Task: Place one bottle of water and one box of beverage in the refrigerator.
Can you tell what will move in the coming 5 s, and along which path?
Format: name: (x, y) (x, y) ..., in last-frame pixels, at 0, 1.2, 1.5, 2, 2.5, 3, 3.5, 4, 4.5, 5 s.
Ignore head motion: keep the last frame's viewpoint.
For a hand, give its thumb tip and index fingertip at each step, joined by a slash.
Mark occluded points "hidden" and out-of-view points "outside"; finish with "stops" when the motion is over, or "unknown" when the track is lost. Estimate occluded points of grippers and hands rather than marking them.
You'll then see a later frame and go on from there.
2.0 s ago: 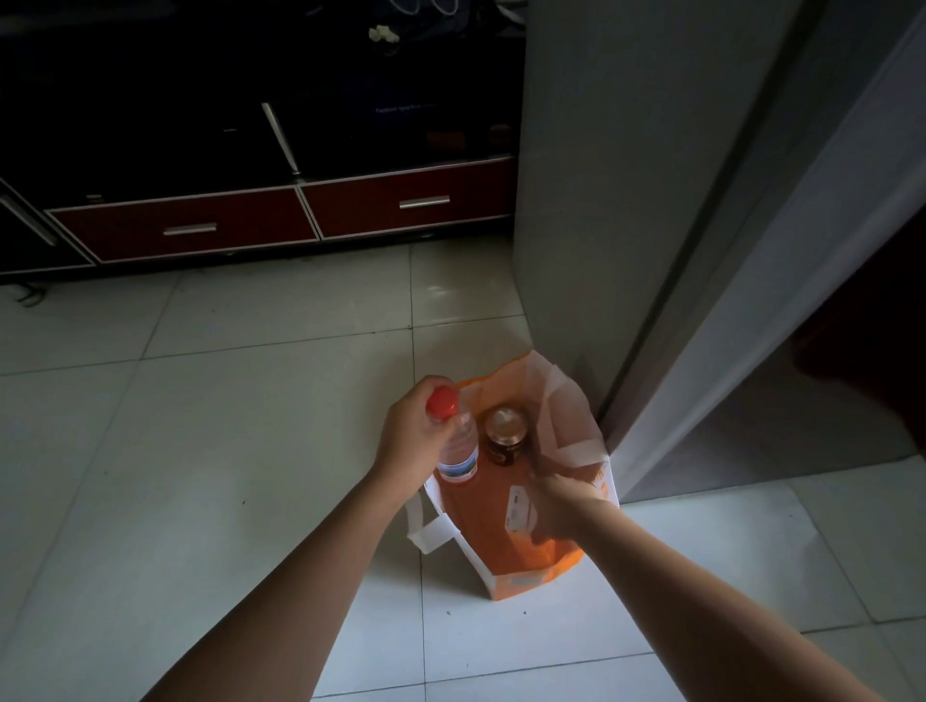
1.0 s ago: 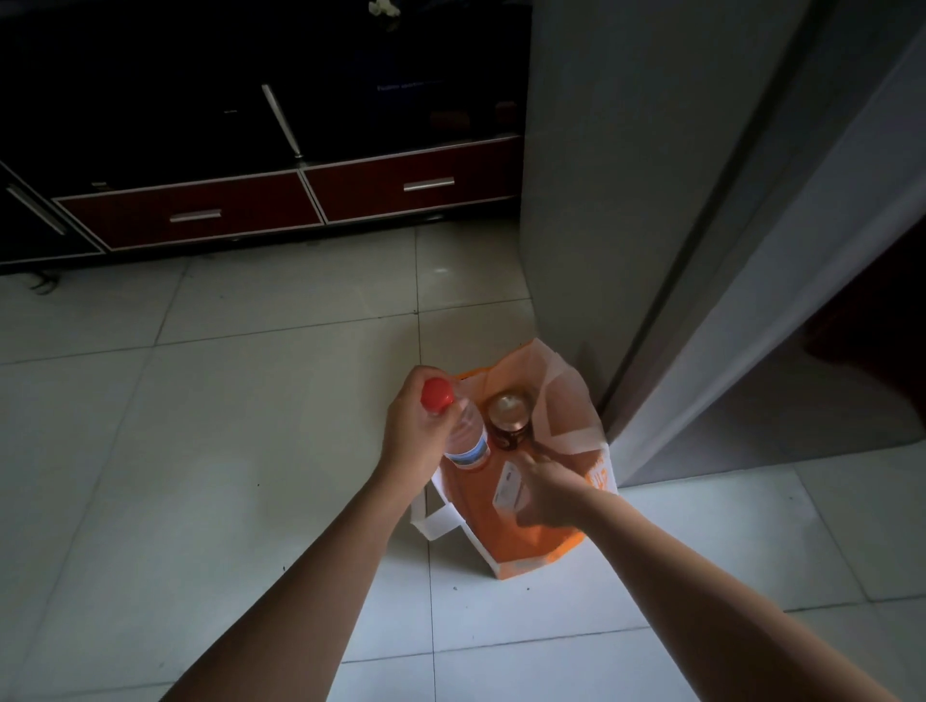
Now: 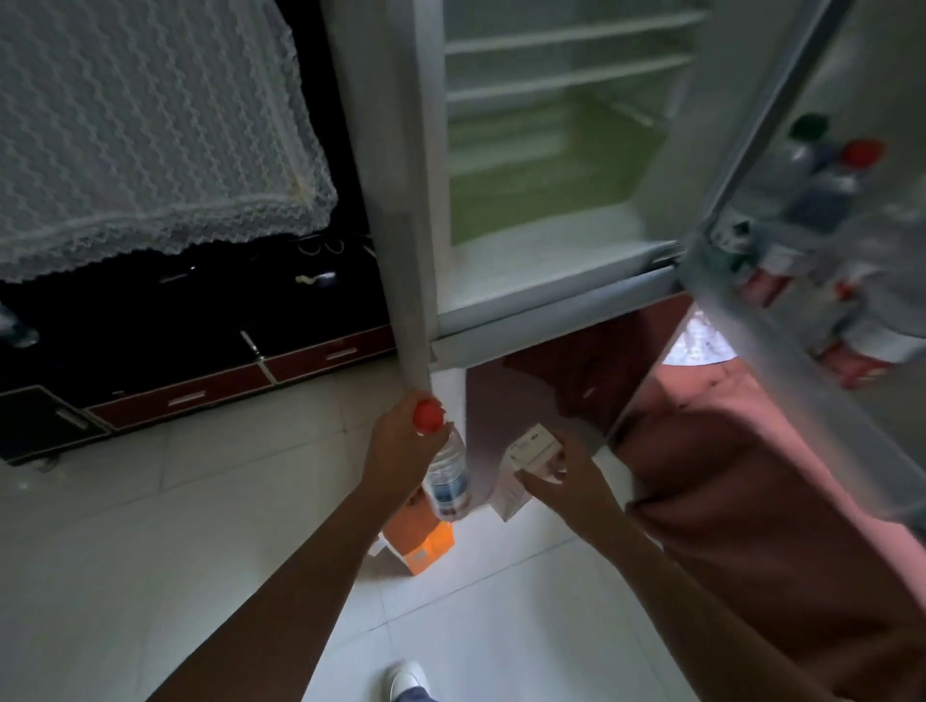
water bottle with red cap and blue label: (443, 463) outside outside outside outside outside outside outside stops
pink and white drink carton: (522, 472) outside outside outside outside outside outside outside (811, 190) (716, 37)
left hand: (450, 424)/(441, 406) outside outside outside outside outside outside outside (621, 180)/(610, 160) (524, 96)/(526, 23)
right hand: (515, 475)/(535, 435) outside outside outside outside outside outside outside (816, 176)/(878, 124) (719, 29)/outside

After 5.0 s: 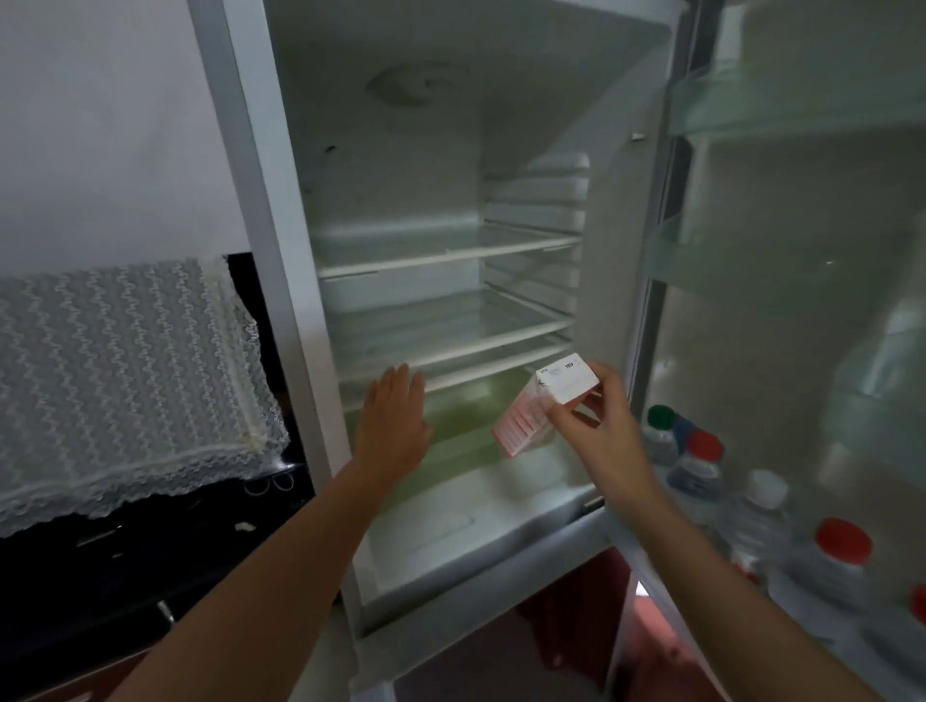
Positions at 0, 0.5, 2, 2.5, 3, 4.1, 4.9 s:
pink and white drink carton: (543, 405) (512, 346) (450, 299) (460, 305) (445, 322) (372, 299) (387, 303)
left hand: (419, 415)/(416, 364) (411, 392)/(400, 357) (393, 378)/(394, 349) (387, 403)/(390, 380) (393, 376)/(393, 352) (387, 385)/(391, 360) (390, 420)/(393, 387)
right hand: (543, 401)/(568, 363) (514, 353)/(536, 311) (437, 288)/(467, 259) (458, 291)/(486, 283) (459, 291)/(468, 301) (385, 278)/(385, 262) (404, 292)/(410, 275)

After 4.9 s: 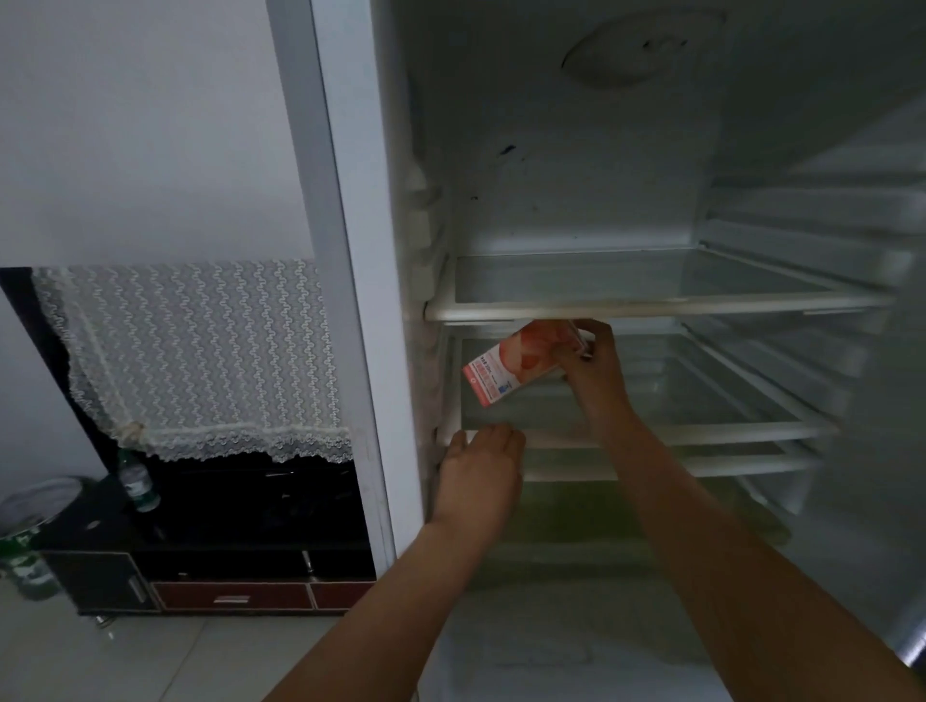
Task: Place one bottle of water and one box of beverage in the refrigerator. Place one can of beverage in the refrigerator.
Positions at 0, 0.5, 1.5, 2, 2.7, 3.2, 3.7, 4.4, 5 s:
pink and white drink carton: (522, 359) (572, 371) (505, 365) (487, 383) (481, 386) (481, 394) (481, 394) hidden hidden
left hand: (499, 509)/(512, 466) (506, 457)/(520, 418) (507, 467)/(519, 425) (511, 511)/(521, 467) (511, 505)/(518, 460) (526, 470)/(517, 428) (440, 649)/(456, 615) outside outside
right hand: (553, 344)/(568, 319) (591, 360)/(611, 336) (518, 335)/(547, 312) (499, 354)/(496, 363) (503, 364)/(500, 374) (605, 362)/(600, 341) (639, 606)/(629, 544) outside outside

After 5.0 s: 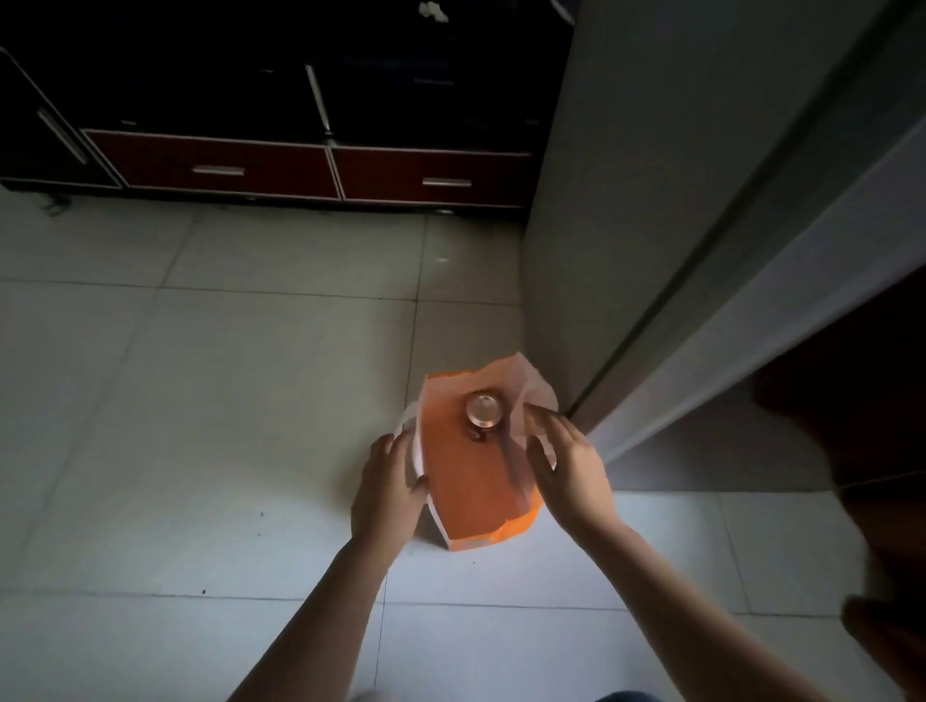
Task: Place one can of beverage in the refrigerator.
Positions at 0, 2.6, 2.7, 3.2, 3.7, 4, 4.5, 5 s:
blue Pepsi can: (483, 415) (463, 444) (462, 441) (484, 401) outside hidden hidden hidden
left hand: (425, 475)/(409, 428) (412, 469)/(406, 418) (413, 468)/(406, 417) (408, 462)/(394, 422) (633, 161)/(607, 53) unknown
right hand: (534, 440)/(522, 402) (467, 427)/(493, 415) (470, 417)/(483, 420) (475, 422)/(514, 394) (924, 425)/outside unknown

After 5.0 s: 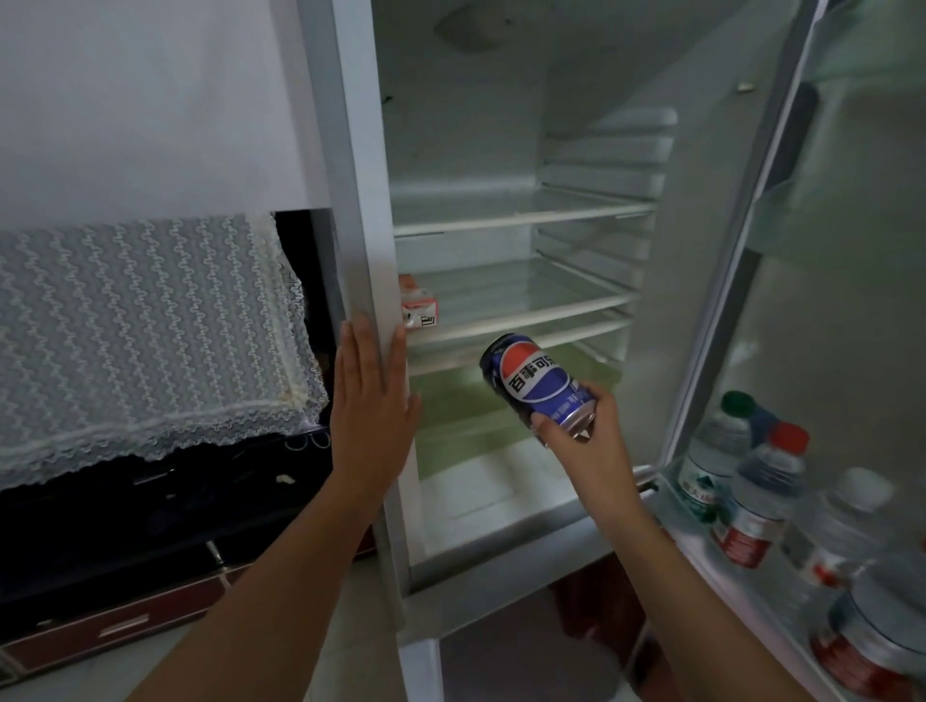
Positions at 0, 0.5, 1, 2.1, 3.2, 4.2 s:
blue Pepsi can: (538, 386) (511, 307) (510, 286) (428, 158) (400, 162) (411, 175)
left hand: (412, 387)/(390, 323) (407, 299)/(388, 250) (396, 298)/(388, 248) (401, 292)/(388, 248) (395, 295)/(389, 251) (405, 327)/(400, 265)
right hand: (533, 416)/(569, 379) (506, 336)/(533, 298) (502, 321)/(527, 290) (406, 196)/(439, 177) (377, 200)/(421, 172) (592, 208)/(585, 181)

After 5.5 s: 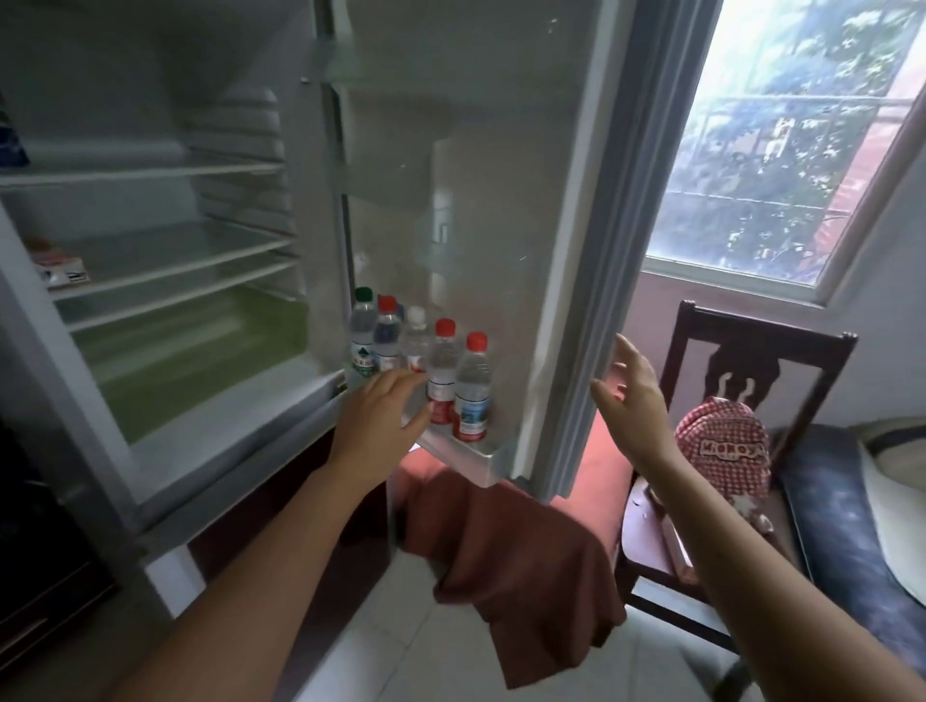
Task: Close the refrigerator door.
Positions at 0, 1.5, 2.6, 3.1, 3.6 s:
upper refrigerator door with red front: (485, 217) (451, 236) (222, 201) (187, 178) (182, 185)
left hand: (429, 402)/(421, 367) (391, 304)/(368, 250) (153, 330)/(63, 226) (19, 305)/outside outside
right hand: (589, 382)/(615, 336) (533, 380)/(552, 326) (188, 404)/(184, 326) (133, 376)/(112, 315) (121, 374)/(105, 310)

